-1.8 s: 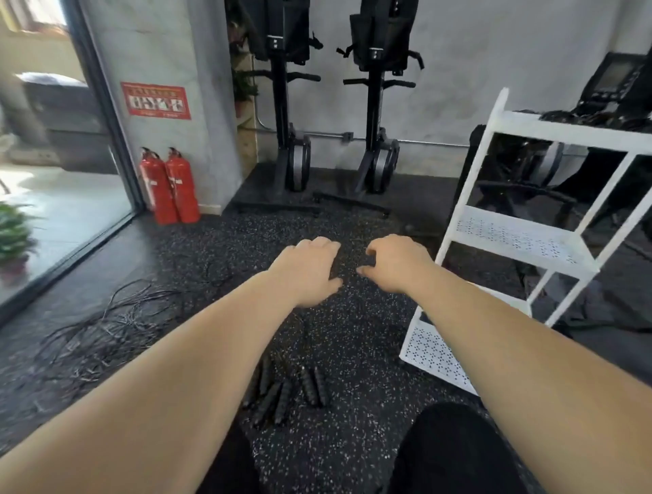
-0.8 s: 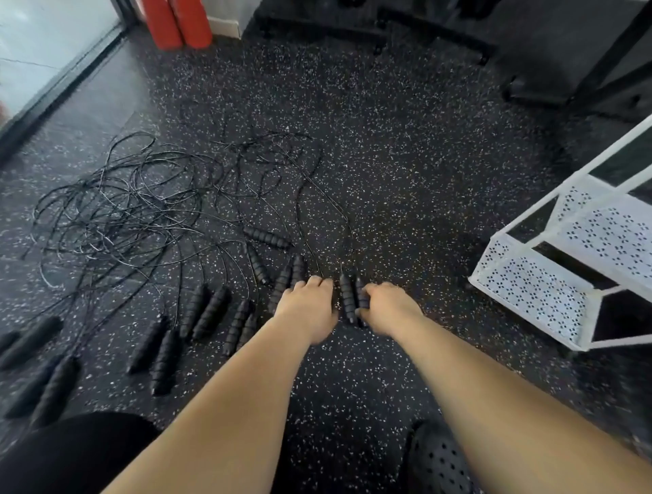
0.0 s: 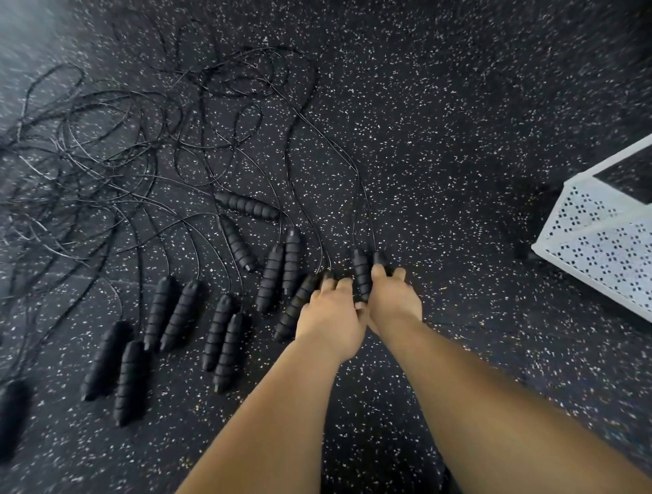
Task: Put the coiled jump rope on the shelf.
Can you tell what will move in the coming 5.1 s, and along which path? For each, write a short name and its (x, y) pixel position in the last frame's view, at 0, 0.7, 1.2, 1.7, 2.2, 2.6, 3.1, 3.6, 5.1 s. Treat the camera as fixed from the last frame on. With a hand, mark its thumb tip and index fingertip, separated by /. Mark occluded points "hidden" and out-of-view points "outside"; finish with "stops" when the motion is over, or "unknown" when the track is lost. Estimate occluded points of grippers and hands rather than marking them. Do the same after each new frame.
black jump rope with ribbed handles: (369, 275) (399, 234) (535, 361) (510, 320) (480, 251) (492, 243) (486, 246) (430, 224) (363, 251)
left hand: (360, 305)/(347, 279) (377, 236)/(355, 245) (594, 424)/outside (498, 351)/(566, 255) (468, 245)/(588, 153) (485, 212)/(627, 92) (480, 232)/outside (534, 336)/(465, 236) (578, 277)/(554, 216)
right hand: (361, 305)/(378, 269) (398, 256)/(419, 238) unknown

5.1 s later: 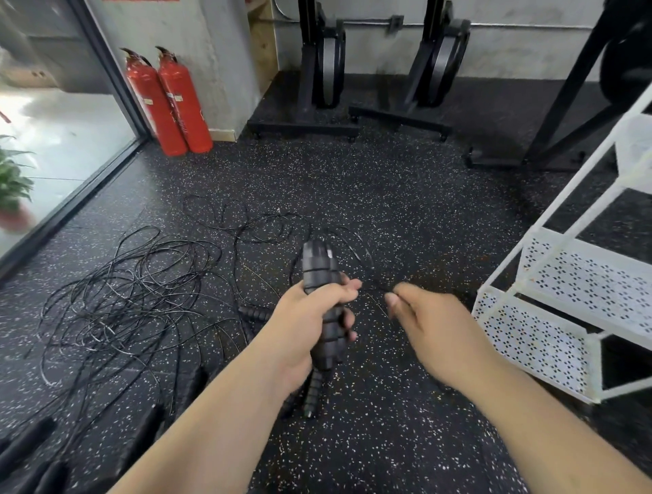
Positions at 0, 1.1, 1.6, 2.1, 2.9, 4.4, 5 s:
black jump rope with ribbed handles: (324, 306) (343, 306) (361, 321) (319, 290) (354, 312) (329, 291) (344, 302)
left hand: (356, 295)/(353, 285) (374, 296)/(383, 279) (393, 312)/(400, 288) (353, 279)/(356, 255) (385, 302)/(395, 275) (361, 280)/(369, 260) (381, 291)/(382, 267)
right hand: (389, 294)/(401, 320) (386, 305)/(390, 321) (389, 298)/(384, 308) (401, 283)/(402, 303) (394, 290)/(389, 304) (401, 291)/(401, 309) (403, 283)/(401, 303)

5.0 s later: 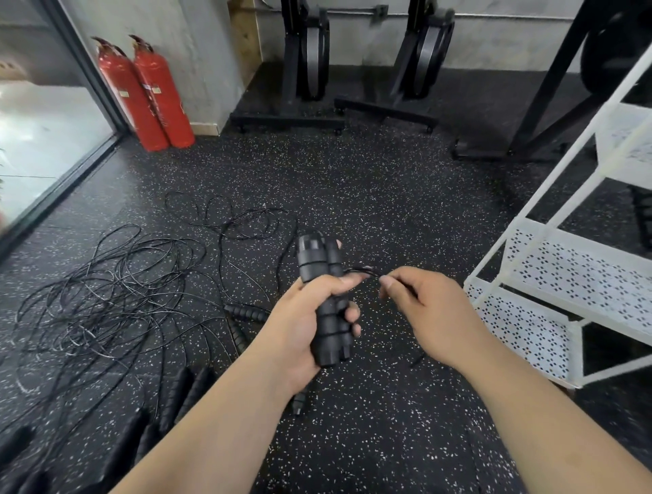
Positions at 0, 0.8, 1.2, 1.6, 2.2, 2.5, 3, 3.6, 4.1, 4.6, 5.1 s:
black jump rope with ribbed handles: (325, 299) (340, 313) (302, 292) (332, 306) (340, 304) (333, 292) (317, 293) (301, 289) (289, 286) (322, 292) (369, 323)
left hand: (362, 288)/(363, 263) (375, 304)/(377, 274) (334, 287)/(331, 262) (330, 321)/(336, 263) (365, 330)/(357, 277) (372, 308)/(358, 293) (345, 256)/(337, 276) (318, 265)/(315, 264) (301, 261)/(316, 263) (336, 253)/(344, 269) (354, 352)/(353, 285)
right hand: (386, 278)/(384, 299) (375, 295)/(370, 307) (414, 268)/(408, 287) (400, 303)/(392, 305) (394, 264)/(396, 299) (400, 257)/(386, 273) (368, 282)/(358, 270) (357, 298)/(334, 281) (333, 340)/(341, 280) (349, 324)/(344, 283) (377, 337)/(386, 337)

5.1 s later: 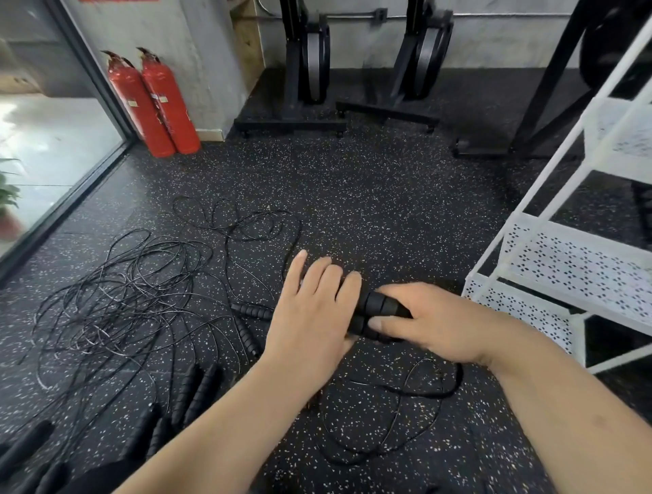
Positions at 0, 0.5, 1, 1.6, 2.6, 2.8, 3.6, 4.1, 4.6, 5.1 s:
black jump rope with ribbed handles: (365, 313) (377, 341) (357, 310) (312, 293) (369, 355) (362, 353) (370, 297) (338, 338) (402, 367) (351, 283)
left hand: (352, 340)/(350, 278) (374, 350)/(352, 320) (346, 327)/(336, 306) (307, 314)/(290, 298) (350, 358)/(346, 333) (337, 357)/(337, 331) (378, 328)/(362, 302) (327, 350)/(313, 317) (387, 385)/(388, 344) (352, 309)/(330, 281)
right hand: (372, 324)/(381, 325) (387, 340)/(390, 350) (420, 309)/(404, 340) (403, 312)/(398, 307) (405, 306)/(423, 322) (392, 309)/(417, 324) (391, 299)/(387, 340) (366, 340)/(368, 335) (413, 324)/(416, 332) (360, 326)/(359, 355)

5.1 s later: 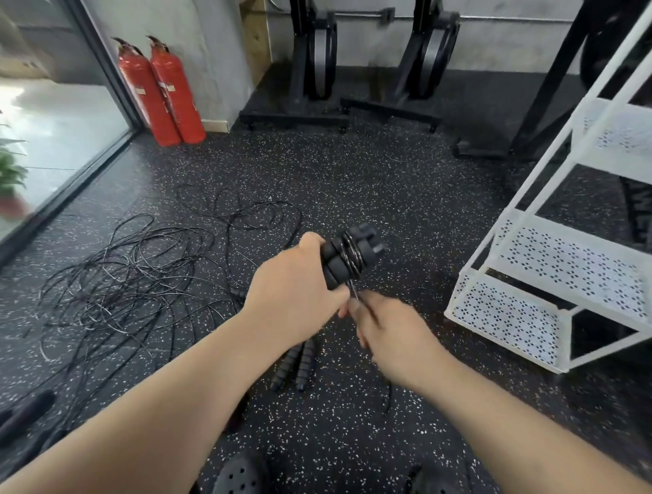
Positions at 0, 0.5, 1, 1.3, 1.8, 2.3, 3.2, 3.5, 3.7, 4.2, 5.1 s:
black jump rope with ribbed handles: (344, 258) (356, 322) (402, 324) (362, 264) (341, 294) (411, 335) (337, 254) (346, 296) (386, 341) (417, 344) (338, 275)
left hand: (345, 282)/(325, 255) (336, 334)/(331, 307) (386, 347)/(384, 309) (368, 293)/(349, 268) (334, 312)/(319, 287) (394, 353)/(390, 309) (336, 284)/(318, 246) (335, 316)/(332, 279) (362, 346)/(367, 314) (383, 361)/(424, 283) (331, 307)/(323, 282)
right hand: (351, 297)/(349, 325) (362, 298)/(371, 306) (393, 271)/(408, 307) (381, 280)/(367, 307) (345, 311)/(354, 317) (405, 295)/(418, 305) (354, 307)/(356, 326) (364, 304)/(365, 302) (376, 325)/(385, 314) (402, 300)/(413, 315) (364, 299)/(374, 300)

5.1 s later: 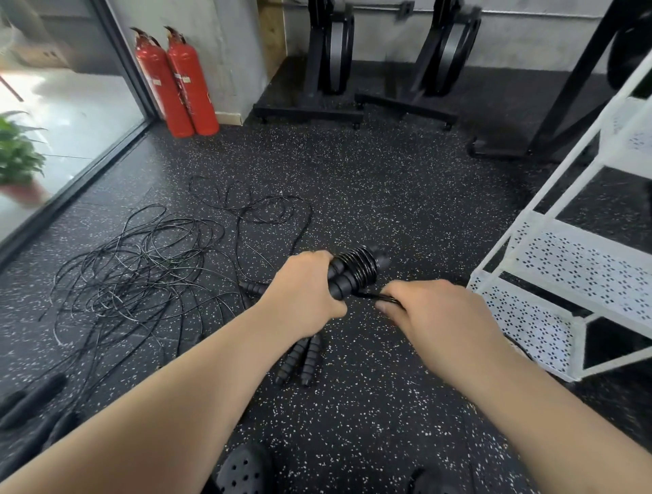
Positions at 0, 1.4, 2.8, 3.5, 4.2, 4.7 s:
black jump rope with ribbed handles: (350, 272) (367, 262) (391, 263) (358, 263) (373, 262) (367, 249)
left hand: (342, 305)/(334, 278) (367, 288)/(350, 246) (353, 261)/(358, 228) (358, 216)/(371, 237) (368, 221)/(396, 231) (365, 216)/(375, 218)
right hand: (377, 298)/(387, 299) (371, 309)/(375, 321) (399, 265)/(413, 263) (373, 235)/(373, 234) (404, 209)/(396, 222) (391, 230)/(393, 205)

